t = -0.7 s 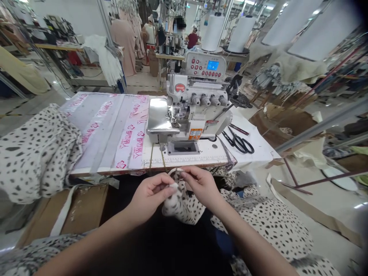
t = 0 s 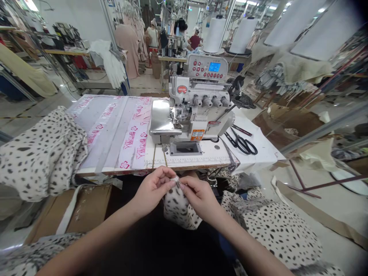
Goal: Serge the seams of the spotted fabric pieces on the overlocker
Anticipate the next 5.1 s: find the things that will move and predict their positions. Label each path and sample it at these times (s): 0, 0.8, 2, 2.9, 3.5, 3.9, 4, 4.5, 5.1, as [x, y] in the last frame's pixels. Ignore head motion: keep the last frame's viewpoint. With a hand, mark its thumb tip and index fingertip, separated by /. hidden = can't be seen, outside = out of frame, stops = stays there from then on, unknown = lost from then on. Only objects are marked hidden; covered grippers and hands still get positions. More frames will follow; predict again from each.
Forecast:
cream fabric piece with black spots: [181, 206] [151, 181] [152, 157] [158, 154] [157, 156] [157, 156] [156, 156] [157, 156] [157, 152]
left hand: [176, 181]/[176, 178] [106, 130]/[107, 131] [177, 124]/[176, 128] [166, 125]/[161, 124] [151, 136]/[148, 148] [154, 151]/[158, 153] [155, 152]/[158, 152] [153, 150]/[154, 150] [152, 118]/[156, 115]
right hand: [180, 185]/[173, 186] [179, 190]/[179, 183] [179, 128]/[179, 130] [181, 140]/[180, 139] [172, 156]/[176, 162] [172, 156]/[177, 162] [172, 156]/[177, 162] [172, 156]/[177, 162] [172, 157]/[171, 161]

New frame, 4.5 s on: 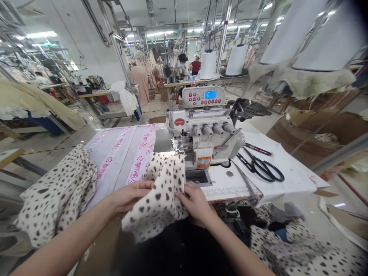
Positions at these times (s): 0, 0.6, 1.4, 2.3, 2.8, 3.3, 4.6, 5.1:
cream fabric piece with black spots: [159, 196] [158, 192] [164, 181] [153, 173] [155, 165] [165, 165] [164, 161] [160, 167]
left hand: [152, 193]/[156, 190] [152, 156]/[156, 151] [158, 172]/[149, 158] unknown
right hand: [177, 192]/[182, 200] [175, 197]/[176, 201] [175, 206]/[174, 201] [180, 189]/[179, 201] [172, 180]/[175, 183] [175, 183]/[180, 197] [173, 201]/[171, 203] [169, 205]/[160, 206]

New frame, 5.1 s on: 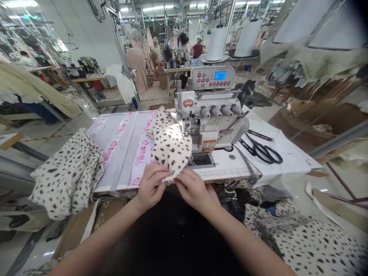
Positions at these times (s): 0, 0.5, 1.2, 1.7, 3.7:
cream fabric piece with black spots: [170, 146] [167, 148] [169, 144] [171, 140] [163, 151]
left hand: [165, 179]/[171, 174] [163, 182]/[172, 179] [170, 176]/[173, 169] [165, 153]/[179, 149] [155, 177]/[177, 160]
right hand: [179, 179]/[171, 180] [180, 186]/[173, 189] [178, 185]/[171, 184] [184, 179]/[178, 181] [219, 157]/[198, 154]

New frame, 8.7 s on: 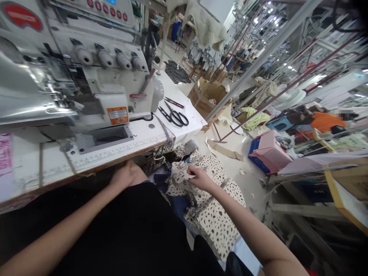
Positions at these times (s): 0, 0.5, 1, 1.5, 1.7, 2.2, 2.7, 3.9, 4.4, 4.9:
cream fabric piece with black spots: [180, 179] [113, 220] [119, 237] [116, 220] [108, 218] [106, 223] [75, 220] hidden hidden outside
right hand: [190, 179]/[189, 177] [113, 225]/[128, 209] [121, 241]/[131, 229] [120, 191]/[120, 190] [109, 213]/[102, 217] [109, 212]/[97, 213] [109, 224]/[105, 211] outside outside [63, 192]/[57, 194]

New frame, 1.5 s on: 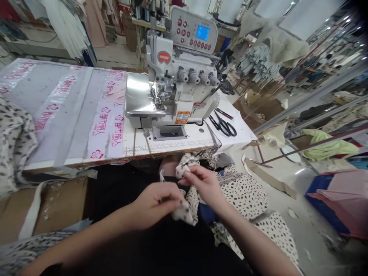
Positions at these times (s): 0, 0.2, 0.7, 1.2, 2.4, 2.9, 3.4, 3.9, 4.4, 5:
cream fabric piece with black spots: [187, 192] [177, 189] [176, 192] [164, 180] [86, 177] [102, 165] [120, 154] [126, 147] [133, 143] [130, 140]
left hand: [180, 202]/[182, 207] [173, 182]/[174, 182] [172, 183]/[172, 181] [148, 153]/[152, 155] [17, 116]/[48, 121] outside [152, 103]/[153, 109] [154, 102]/[156, 106] [147, 97]/[151, 96] [114, 137]/[124, 137]
right hand: [189, 172]/[186, 172] [179, 185]/[173, 186] [178, 185]/[170, 182] [172, 194]/[171, 184] [129, 180]/[134, 171] [135, 165]/[137, 161] [151, 161]/[148, 161] [160, 109]/[161, 112] [165, 102]/[163, 105] [153, 150]/[153, 154]

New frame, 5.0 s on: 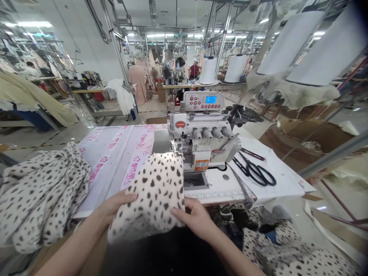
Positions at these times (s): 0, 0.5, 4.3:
cream fabric piece with black spots: [152, 196] [156, 188] [158, 168]
left hand: [139, 195]/[148, 189] [136, 192]/[144, 181] [142, 154]/[144, 152]
right hand: [172, 210]/[172, 213] [176, 207]/[174, 198] unknown

